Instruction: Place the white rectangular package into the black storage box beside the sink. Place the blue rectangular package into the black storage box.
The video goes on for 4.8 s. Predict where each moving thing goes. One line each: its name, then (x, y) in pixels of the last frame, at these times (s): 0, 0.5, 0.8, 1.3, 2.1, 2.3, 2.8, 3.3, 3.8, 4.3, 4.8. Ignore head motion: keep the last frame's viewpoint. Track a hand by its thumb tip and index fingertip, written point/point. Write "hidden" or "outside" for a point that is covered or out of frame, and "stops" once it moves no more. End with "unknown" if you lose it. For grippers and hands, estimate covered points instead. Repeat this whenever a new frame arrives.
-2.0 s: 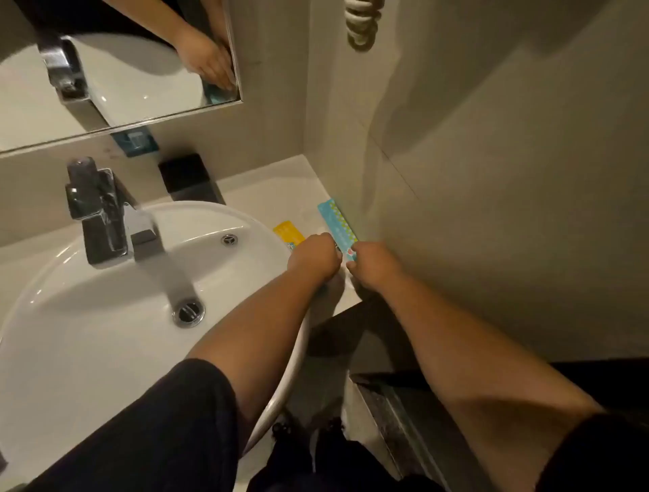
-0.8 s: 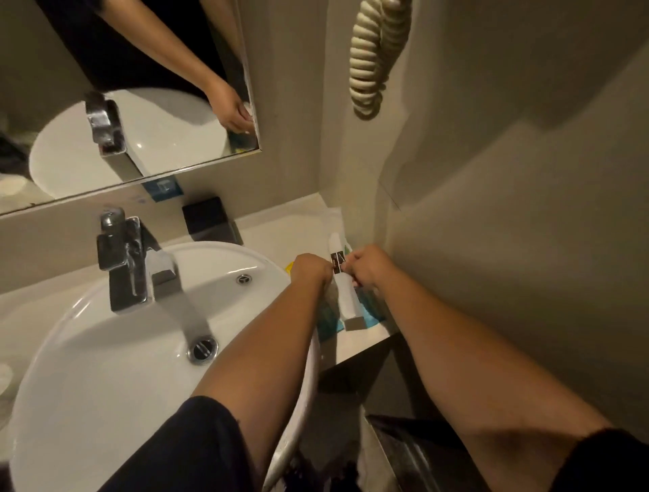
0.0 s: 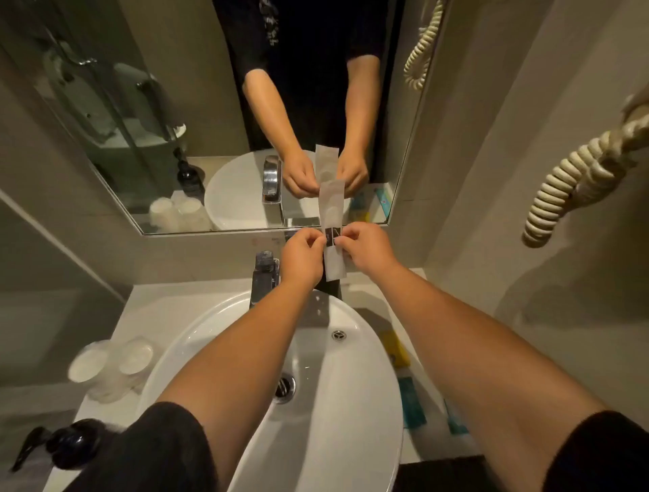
white rectangular package with black label: (333, 234) (319, 250) (319, 257) stops
long blue package with yellow dots: (454, 416) (454, 416) (454, 416) (454, 416) (454, 416) (454, 416) (454, 416) (454, 416) (454, 416) (453, 360) (442, 374)
left hand: (321, 238)/(326, 241) (307, 251)/(313, 254) (305, 257)/(312, 261) (304, 262)/(307, 263) (306, 264)/(309, 267) (306, 264)/(308, 267) (328, 267)/(319, 262) (392, 334)/(383, 323) (427, 360)/(420, 349) (435, 365)/(425, 363) (426, 359)/(424, 360)
right hand: (335, 240)/(336, 243) (322, 255)/(322, 260) (320, 259)/(323, 267) (323, 263)/(327, 268) (324, 260)/(327, 265) (324, 261)/(326, 266) (361, 265)/(363, 263) (416, 340)/(424, 330) (456, 385)/(462, 378) (455, 381)/(453, 379) (440, 372)/(442, 377)

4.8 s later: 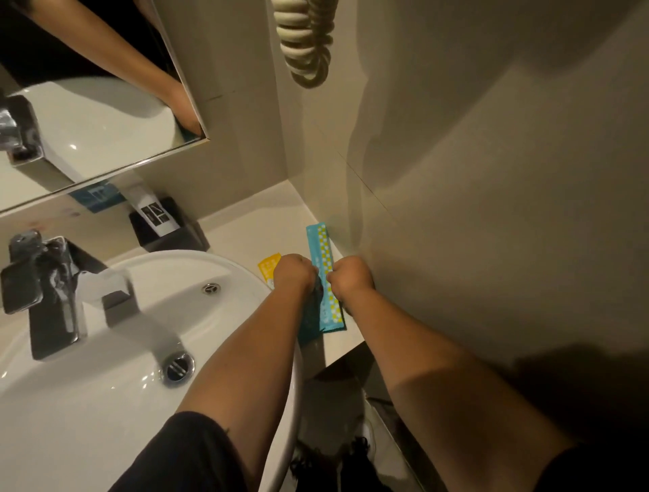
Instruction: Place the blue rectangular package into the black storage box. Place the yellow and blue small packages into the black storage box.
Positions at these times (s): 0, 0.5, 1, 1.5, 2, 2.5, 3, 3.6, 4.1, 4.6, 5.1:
long blue package with yellow dots: (326, 278) (264, 209) (112, 159) (137, 190) (152, 207) (153, 203) (150, 196) stops
small blue packet: (309, 325) (309, 325) (309, 325) (309, 325) (309, 325) (309, 325) (309, 325) (309, 325) (299, 305) (279, 269) (277, 273)
small yellow packet: (270, 269) (270, 269) (270, 269) (270, 269) (270, 269) (270, 269) (270, 269) (270, 269) (270, 269) (270, 269) (226, 245)
left hand: (313, 269)/(313, 271) (256, 204)/(256, 204) (102, 166)/(106, 163) (125, 199)/(133, 199) (141, 219)/(149, 221) (136, 215)/(142, 218) (163, 233)/(153, 235) (230, 272)/(216, 250) stops
right hand: (329, 275)/(333, 279) (283, 209)/(283, 212) (140, 171)/(147, 180) (157, 198)/(160, 206) (172, 213)/(175, 219) (171, 209)/(174, 206) (193, 204)/(197, 192) (307, 293)/(314, 287) (293, 303)/(302, 302) (275, 266)/(286, 265) (271, 271)/(279, 268)

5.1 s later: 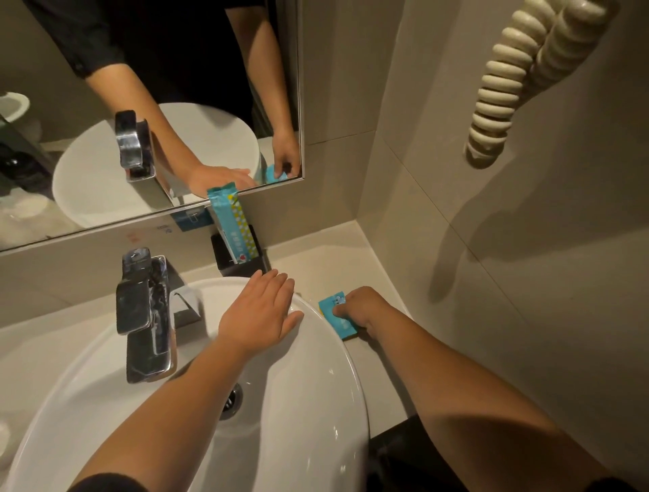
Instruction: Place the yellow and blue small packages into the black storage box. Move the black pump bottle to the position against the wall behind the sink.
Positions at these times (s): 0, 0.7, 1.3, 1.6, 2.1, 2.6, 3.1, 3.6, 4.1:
small blue packet: (338, 315) (260, 234) (239, 242) (242, 248) (238, 257) (239, 260) (239, 260) (239, 260) hidden
small yellow packet: (297, 284) (241, 233) (223, 239) (228, 243) (227, 253) (228, 261) (228, 261) (228, 261) hidden
left hand: (300, 309)/(285, 283) (290, 313)/(280, 281) (290, 313)/(281, 283) (290, 313)/(281, 283) (291, 312)/(280, 284) (291, 313)/(281, 284) (292, 309)/(280, 275) (286, 383)/(264, 336) outside
right hand: (334, 312)/(340, 310) (260, 230)/(261, 222) (240, 239)/(241, 231) (240, 250)/(243, 240) (244, 252)/(244, 246) (255, 247)/(251, 246) (312, 268)/(314, 244) (312, 369)/(313, 322) outside/(300, 458)

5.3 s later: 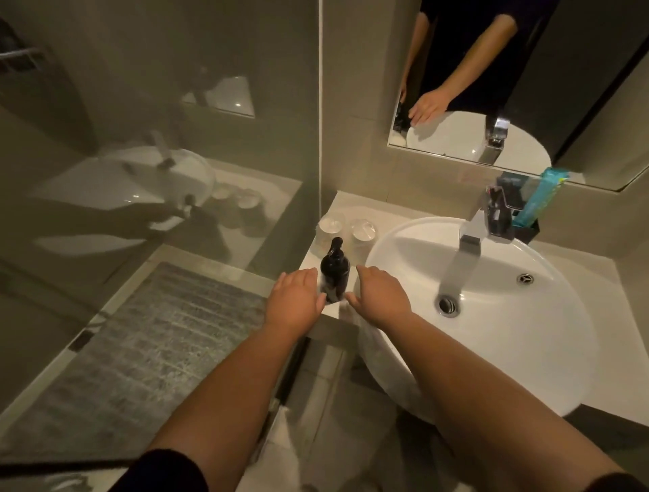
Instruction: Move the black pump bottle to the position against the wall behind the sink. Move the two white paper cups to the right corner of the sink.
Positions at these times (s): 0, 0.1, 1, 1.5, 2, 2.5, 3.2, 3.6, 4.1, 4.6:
black pump bottle: (335, 274) (335, 274) (346, 219) (397, 172) (399, 190) stops
left hand: (322, 292)/(314, 270) (324, 285)/(313, 263) (340, 225)/(337, 201) (391, 173)/(392, 158) (392, 188)/(394, 178) (390, 191)/(391, 180) (383, 187)/(378, 174) (362, 202)/(356, 189) (356, 246)/(350, 240) (359, 241)/(350, 235)
right hand: (342, 293)/(356, 270) (339, 286)/(351, 263) (345, 228)/(355, 204) (397, 177)/(404, 159) (397, 191)/(405, 181) (395, 194)/(405, 184) (403, 191)/(424, 176) (392, 207)/(404, 193) (374, 242)/(379, 230) (363, 238)/(371, 231)

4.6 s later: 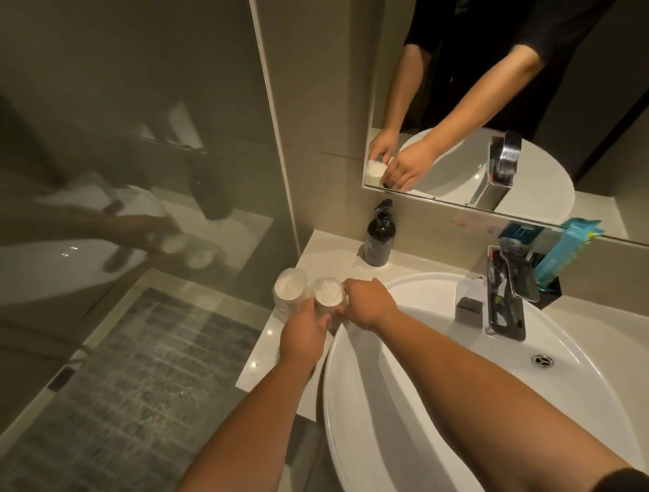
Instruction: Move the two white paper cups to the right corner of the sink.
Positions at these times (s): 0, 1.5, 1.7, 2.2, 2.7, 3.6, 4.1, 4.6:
white paper cup in plastic wrap: (329, 299) outside outside (616, 313) (592, 303) stops
left hand: (326, 311)/(318, 300) outside outside (617, 317)/(603, 305) (575, 308)/(573, 305) (639, 389)/(620, 346) (600, 479)/(570, 420) (411, 476)/(380, 419)
right hand: (333, 306)/(344, 293) outside outside (617, 326)/(626, 305) (594, 316)/(601, 297) outside outside (464, 490)/(468, 422)

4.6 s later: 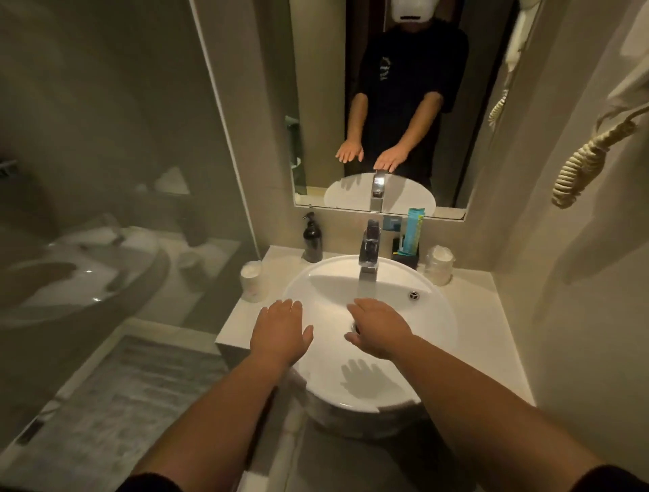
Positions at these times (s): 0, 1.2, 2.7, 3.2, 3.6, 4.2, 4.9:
white paper cup in plastic wrap: (253, 280) (257, 279) (438, 306) (473, 280) (476, 276) (480, 271) (480, 272)
left hand: (313, 323)/(299, 305) (248, 286)/(244, 277) (431, 311)/(424, 296) (464, 283)/(460, 272) (465, 277)/(462, 271) (470, 273)/(467, 271) (465, 275)/(468, 270)
right hand: (344, 334)/(349, 306) (256, 288)/(262, 280) (440, 319)/(448, 307) (473, 287)/(485, 283) (474, 281)/(484, 277) (478, 277)/(488, 273) (488, 278)/(499, 270)

